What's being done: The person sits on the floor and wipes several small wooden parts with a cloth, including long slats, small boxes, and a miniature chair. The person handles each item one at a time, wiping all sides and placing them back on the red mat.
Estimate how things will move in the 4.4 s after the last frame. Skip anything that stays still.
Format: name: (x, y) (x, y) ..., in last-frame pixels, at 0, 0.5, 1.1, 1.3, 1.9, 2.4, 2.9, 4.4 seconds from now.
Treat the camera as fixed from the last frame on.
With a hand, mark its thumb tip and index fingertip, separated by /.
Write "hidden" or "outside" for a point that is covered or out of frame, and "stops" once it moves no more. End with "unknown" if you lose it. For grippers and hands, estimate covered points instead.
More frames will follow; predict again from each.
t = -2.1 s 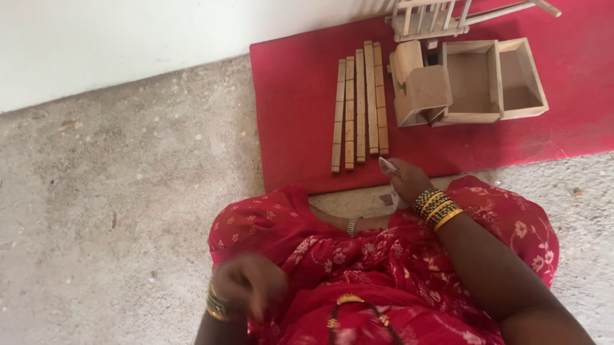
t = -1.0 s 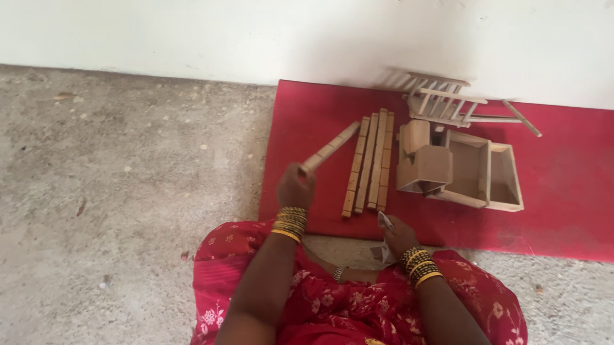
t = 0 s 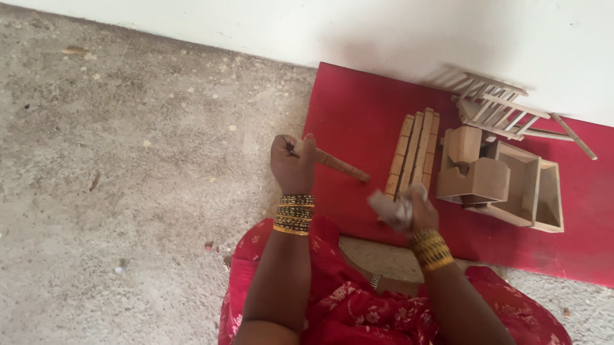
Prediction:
pale notched wooden slat: (331, 161) (323, 162) (330, 166) (323, 168) (326, 177) (328, 185) (328, 184) (331, 175)
small whitish-gray cloth: (393, 209) (337, 166) (327, 166) (324, 166) (334, 175) (340, 187) (335, 184) (347, 187)
left hand: (308, 137)/(301, 147) (307, 136)/(309, 134) (302, 137)/(309, 130) (275, 141)/(297, 131) (305, 154)/(313, 150) (306, 160)/(311, 150) (304, 159)/(306, 151) (302, 133)/(302, 115)
right hand: (416, 191)/(405, 198) (342, 154)/(335, 165) (309, 149)/(312, 153) (322, 162)/(326, 157) (341, 161)/(334, 174) (344, 168)/(338, 189) (343, 167)/(333, 185) (332, 185)/(334, 187)

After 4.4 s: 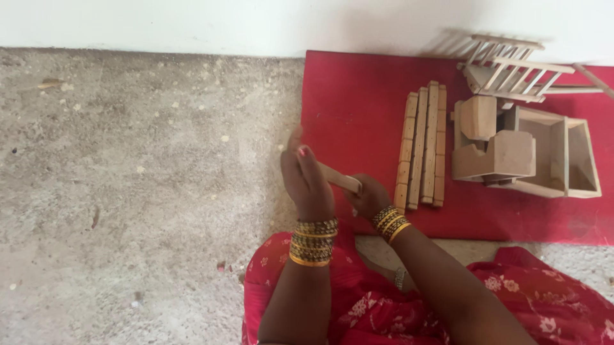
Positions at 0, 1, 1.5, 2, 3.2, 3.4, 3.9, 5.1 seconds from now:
pale notched wooden slat: (338, 178) (339, 182) (330, 189) (338, 192) (269, 154) stops
notched wooden slat: (406, 153) (406, 153) (406, 153) (406, 153) (406, 153) (406, 153) (404, 161) (355, 199)
small whitish-gray cloth: (357, 186) (345, 191) (339, 193) (346, 193) (299, 189) (326, 185) (400, 198) (378, 210)
left hand: (298, 145)/(295, 123) (320, 147)/(335, 165) (297, 151)/(314, 163) (315, 155)/(323, 167) (381, 153)/(373, 137) (381, 154)/(374, 138) (358, 148)/(353, 134) (324, 165)/(329, 156)
right hand: (341, 187)/(343, 188) (320, 202)/(327, 179) (328, 204)/(335, 199) (335, 201)/(341, 200) (292, 179)/(297, 187) (319, 178)/(322, 186) (390, 195)/(407, 187) (356, 214)/(363, 211)

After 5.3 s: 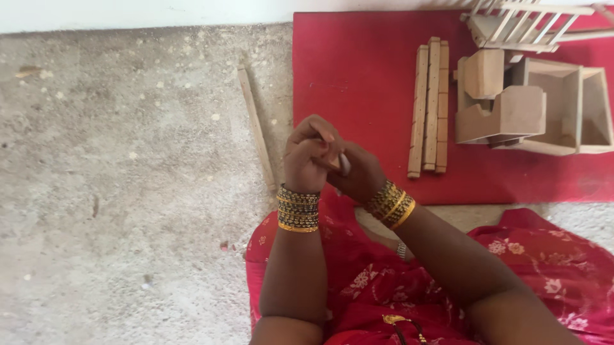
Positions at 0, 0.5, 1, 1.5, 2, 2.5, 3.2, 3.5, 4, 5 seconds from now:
notched wooden slat: (336, 164) (335, 162) (334, 159) (330, 166) (327, 163) (327, 164) (331, 168) (337, 170) (338, 170) (269, 125)
small whitish-gray cloth: (344, 164) (347, 165) (370, 172) (344, 170) (329, 161) (332, 162) (333, 168) (372, 176) (356, 170) (340, 150)
left hand: (318, 145)/(324, 140) (292, 128)/(296, 121) (261, 119)/(283, 102) (271, 136)/(275, 119) (287, 134)/(293, 114) (287, 136)/(285, 120) (285, 135)/(294, 123) (270, 122)/(289, 110) (267, 126)/(283, 119) (226, 158)/(228, 145)
right hand: (330, 174)/(335, 161) (337, 169)/(339, 161) (356, 179)/(357, 175) (333, 175)/(336, 168) (321, 171)/(326, 160) (324, 174)/(326, 160) (321, 172)/(329, 163) (360, 180)/(361, 172) (347, 173)/(350, 168) (341, 167)/(329, 140)

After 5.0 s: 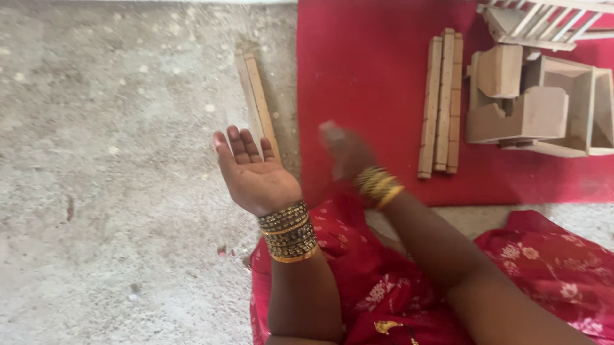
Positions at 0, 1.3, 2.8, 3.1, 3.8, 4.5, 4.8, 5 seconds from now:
notched wooden slat: (430, 107) (353, 153) (361, 164) (361, 166) (363, 180) (361, 177) (328, 134) (311, 101)
small whitish-gray cloth: (333, 140) (349, 158) (358, 163) (338, 166) (339, 175) (346, 176) (364, 166) (347, 157)
left hand: (217, 148)/(217, 134) (272, 120)/(287, 130) (319, 148)/(325, 126) (310, 139)/(317, 122) (303, 130)/(318, 118) (302, 125)/(317, 113) (258, 110)/(247, 91) (199, 147)/(183, 136)
right hand: (334, 158)/(323, 129) (328, 179)/(337, 157) (346, 175)/(348, 163) (331, 170)/(329, 159) (326, 185)/(332, 179) (333, 176)/(337, 173) (351, 173)/(355, 166) (332, 156)/(339, 150)

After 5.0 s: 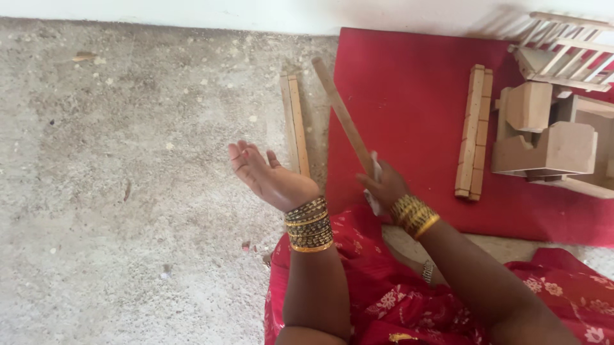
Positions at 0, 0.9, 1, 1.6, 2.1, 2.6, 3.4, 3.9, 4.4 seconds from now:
notched wooden slat: (346, 121) (315, 128) stops
notched wooden slat: (470, 130) (470, 130) (474, 129) (404, 166) (410, 176) (401, 179) (399, 183) (401, 190) (389, 181)
small whitish-gray cloth: (375, 179) (455, 156) (456, 173) (437, 193) (387, 162) (381, 175) (406, 189) (410, 199) (379, 182)
left hand: (246, 151)/(233, 141) (263, 146)/(259, 133) (273, 137)/(272, 127) (297, 129)/(297, 119) (302, 128)/(302, 119) (345, 118)/(360, 117) (378, 131)/(391, 122) (373, 150)/(390, 142) (367, 145)/(381, 132)
right hand: (361, 176)/(367, 172) (444, 153)/(457, 140) (453, 169)/(474, 158) (426, 181)/(438, 174) (389, 171)/(390, 148) (378, 183)/(386, 159) (387, 188)/(393, 182) (394, 200)/(401, 194) (362, 185)/(375, 183)

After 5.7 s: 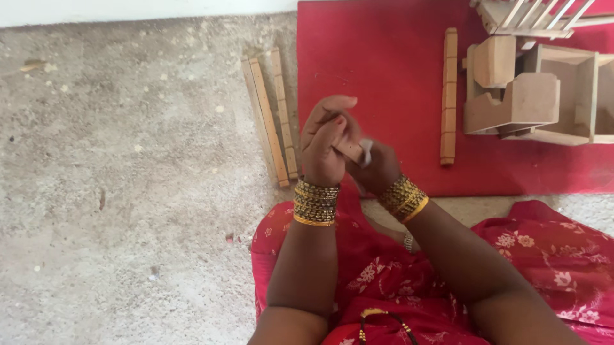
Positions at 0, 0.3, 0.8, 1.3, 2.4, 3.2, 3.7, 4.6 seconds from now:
notched wooden slat: (353, 152) (349, 155) (352, 144) (320, 96) (283, 106) stops
darker notched wooden slat: (449, 96) (449, 96) (449, 96) (449, 96) (449, 96) (432, 97) (340, 143) (355, 149)
small whitish-gray cloth: (366, 151) (376, 165) (356, 152) hidden (314, 144) (433, 139) (411, 164) (389, 157)
left hand: (332, 121)/(344, 104) (327, 122)/(335, 95) (344, 128)/(345, 87) (348, 99)/(305, 79) (367, 111)/(348, 94) (340, 108)/(331, 94) (269, 108)/(287, 102) (310, 119)/(316, 89)
right hand: (344, 161)/(347, 153) (357, 166)/(362, 163) (339, 154)/(348, 151) (352, 149)/(353, 146) (303, 144)/(301, 128) (429, 135)/(446, 122) (411, 164)/(406, 154) (372, 166)/(373, 154)

